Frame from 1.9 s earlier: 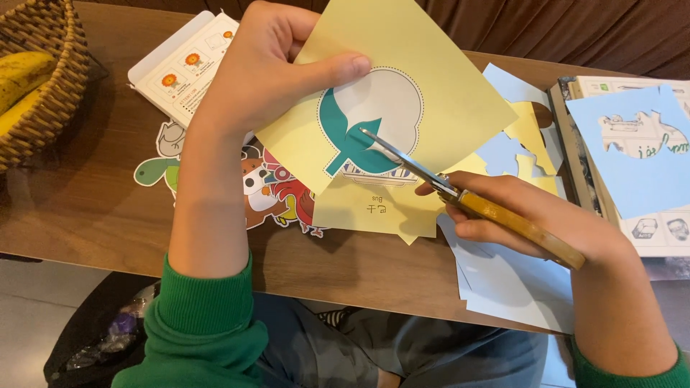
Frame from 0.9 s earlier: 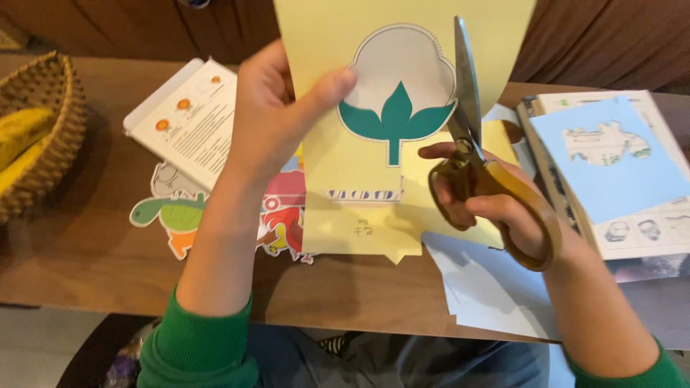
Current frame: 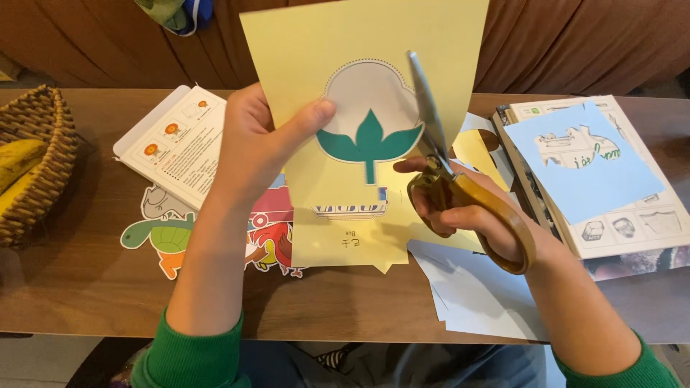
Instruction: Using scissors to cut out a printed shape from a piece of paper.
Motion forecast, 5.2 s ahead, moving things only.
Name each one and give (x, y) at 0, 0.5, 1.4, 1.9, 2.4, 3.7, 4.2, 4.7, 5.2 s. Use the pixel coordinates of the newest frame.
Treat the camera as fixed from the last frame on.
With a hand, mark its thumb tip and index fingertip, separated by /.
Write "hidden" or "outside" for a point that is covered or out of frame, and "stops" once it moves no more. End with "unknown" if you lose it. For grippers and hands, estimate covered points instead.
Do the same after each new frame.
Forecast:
yellow paper sheet with cotton flower print: (370, 86) (389, 95) (390, 95) (388, 92) (379, 90) (365, 89) (355, 87) (354, 87) (358, 79)
scissors with amber handles: (442, 167) (453, 151) (454, 151) (453, 150) (447, 153) (441, 156) (433, 160) stops
left hand: (327, 109)/(329, 96) (355, 131)/(347, 95) (357, 131)/(351, 103) (356, 129)/(350, 103) (343, 121)/(340, 105) (331, 113)/(332, 104) (319, 102)/(316, 105) (316, 101)/(311, 111) (293, 95)/(303, 95)
right hand: (443, 221)/(399, 172) (445, 201)/(431, 179) (446, 196)/(426, 173) (442, 195)/(425, 165) (439, 197)/(413, 156) (438, 196)/(408, 163) (432, 194)/(406, 170) (431, 195)/(403, 172) (436, 205)/(403, 174)

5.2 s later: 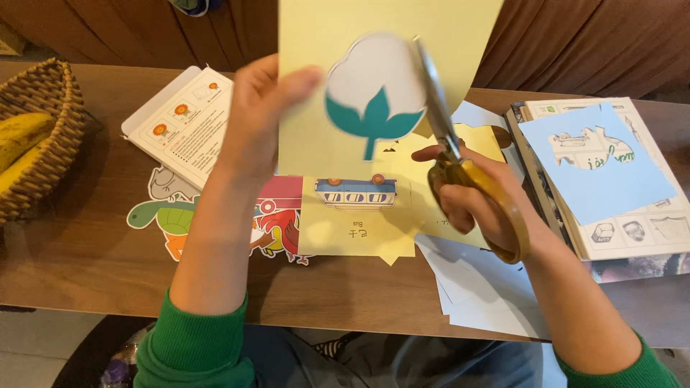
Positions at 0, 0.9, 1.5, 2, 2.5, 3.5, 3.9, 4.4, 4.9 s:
yellow paper sheet with cotton flower print: (383, 64) (416, 67) (428, 78) (423, 76) (417, 72) (407, 67) (417, 76) (418, 77) (440, 74)
scissors with amber handles: (450, 150) (448, 161) (454, 161) (455, 160) (453, 159) (451, 159) (457, 160) (458, 156) (475, 152)
left hand: (316, 76)/(324, 77) (402, 139)/(391, 86) (421, 155)/(402, 97) (414, 149)/(396, 93) (407, 150)/(395, 101) (391, 130)/(384, 87) (399, 145)/(390, 104) (402, 152)/(397, 111) (421, 154)/(423, 109)
right hand: (452, 198)/(418, 165) (435, 200)/(416, 158) (440, 198)/(423, 158) (440, 195)/(422, 162) (442, 193)/(423, 158) (442, 192)/(422, 159) (446, 201)/(420, 158) (447, 200)/(423, 163) (460, 194)/(433, 191)

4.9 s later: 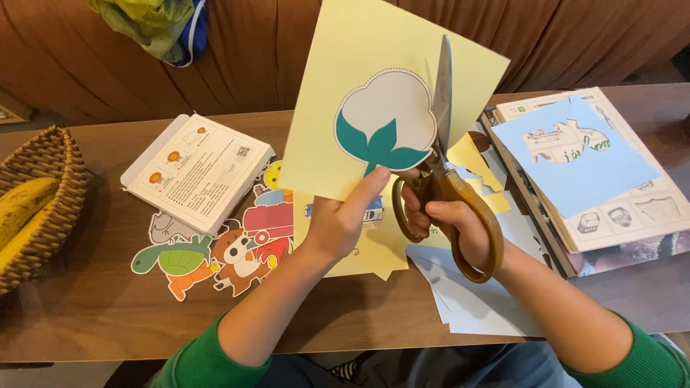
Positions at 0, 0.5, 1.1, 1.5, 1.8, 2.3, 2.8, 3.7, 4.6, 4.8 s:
yellow paper sheet with cotton flower print: (392, 98) (393, 102) (391, 99) (397, 104) (395, 104) (394, 102) (389, 97) (366, 103) (382, 114) (380, 112)
scissors with amber handles: (438, 164) (439, 163) (437, 163) (438, 163) (439, 162) (436, 161) (434, 158) (415, 174) (424, 170) (424, 169)
left hand: (387, 172)/(384, 130) (392, 182)/(390, 136) (392, 182)/(390, 135) (401, 188)/(400, 140) (400, 190)/(399, 142) (397, 182)/(391, 135) (378, 175)/(375, 140) (368, 169)/(346, 128) (381, 168)/(353, 119) (377, 164)/(349, 114)
right hand: (428, 205)/(407, 204) (425, 205)/(409, 203) (424, 201)/(405, 176) (419, 200)/(402, 185) (419, 197)/(404, 183) (417, 196)/(402, 172) (422, 196)/(407, 179) (407, 209)/(390, 191) (409, 199)/(398, 196) (408, 199)/(401, 194)

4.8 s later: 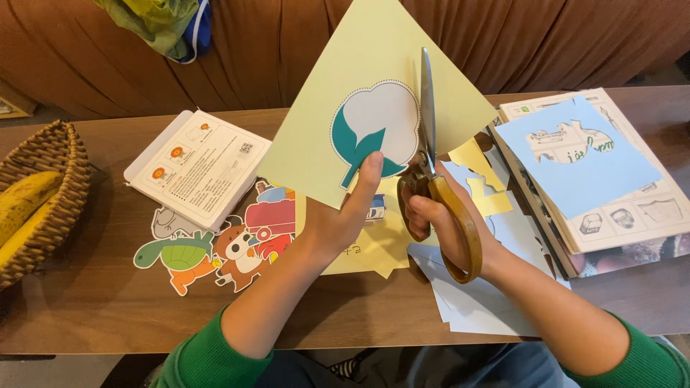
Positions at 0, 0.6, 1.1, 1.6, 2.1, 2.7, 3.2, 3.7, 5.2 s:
yellow paper sheet with cotton flower print: (383, 110) (376, 105) (368, 107) (379, 115) (381, 114) (382, 113) (381, 114) (378, 113) (375, 115)
left hand: (379, 162)/(352, 112) (369, 159)/(347, 115) (358, 153)/(349, 119) (372, 162)/(361, 118) (374, 165)/(361, 125) (373, 159)/(356, 116) (374, 157)/(355, 116) (365, 157)/(354, 126) (362, 149)/(353, 179)
right hand: (410, 197)/(402, 192) (413, 201)/(397, 184) (409, 206)/(393, 190) (414, 203)/(399, 182) (412, 204)/(397, 184) (415, 204)/(397, 174) (416, 202)/(400, 169) (413, 201)/(397, 180) (410, 205)/(395, 184)

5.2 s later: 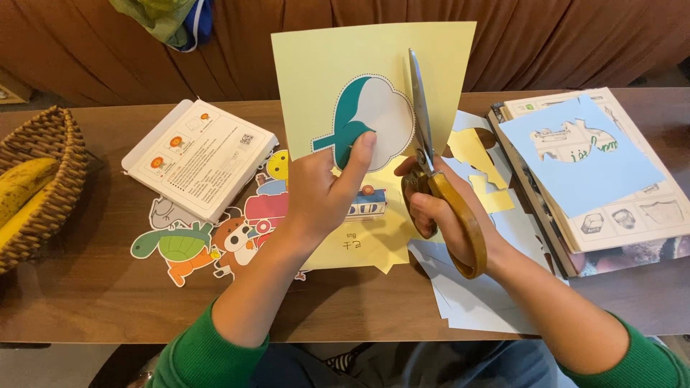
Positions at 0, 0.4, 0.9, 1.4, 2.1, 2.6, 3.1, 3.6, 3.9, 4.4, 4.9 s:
left hand: (369, 142)/(358, 173) (360, 129)/(360, 140) (375, 131)/(367, 150) (376, 132)/(368, 147) (364, 132)/(362, 126) (372, 136)/(371, 129) (367, 135)/(365, 125) (358, 126)/(353, 122) (367, 132)/(364, 130) (364, 129)/(359, 125) (358, 129)/(357, 126)

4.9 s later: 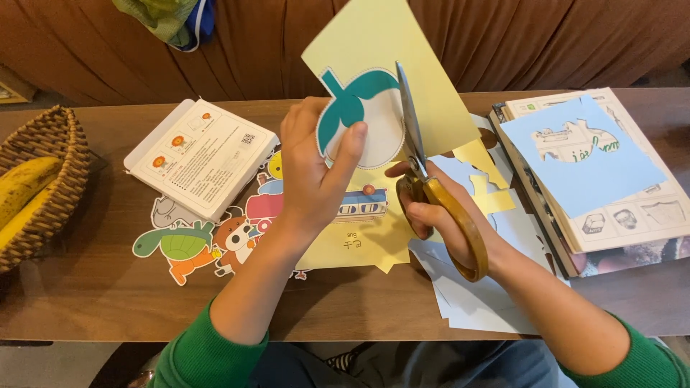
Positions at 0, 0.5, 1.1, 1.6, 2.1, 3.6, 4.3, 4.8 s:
yellow paper sheet with cotton flower print: (382, 101) (391, 108) (402, 115) (401, 113) (397, 112) (389, 107) (392, 107) (386, 105)
scissors with amber handles: (417, 170) (424, 166) (431, 165) (430, 165) (428, 164) stops
left hand: (359, 128)/(358, 126) (372, 139)/(372, 128) (393, 150)/(386, 161) (388, 149)/(379, 166) (382, 150)/(377, 154) (370, 134)/(370, 135) (370, 136)/(369, 135) (361, 130)/(363, 127)
right hand: (415, 204)/(396, 177) (418, 203)/(399, 194) (416, 197)/(405, 205) (414, 197)/(409, 199) (416, 196)/(411, 198) (416, 199)/(398, 184) (419, 198)/(403, 187) (417, 197)/(399, 182)

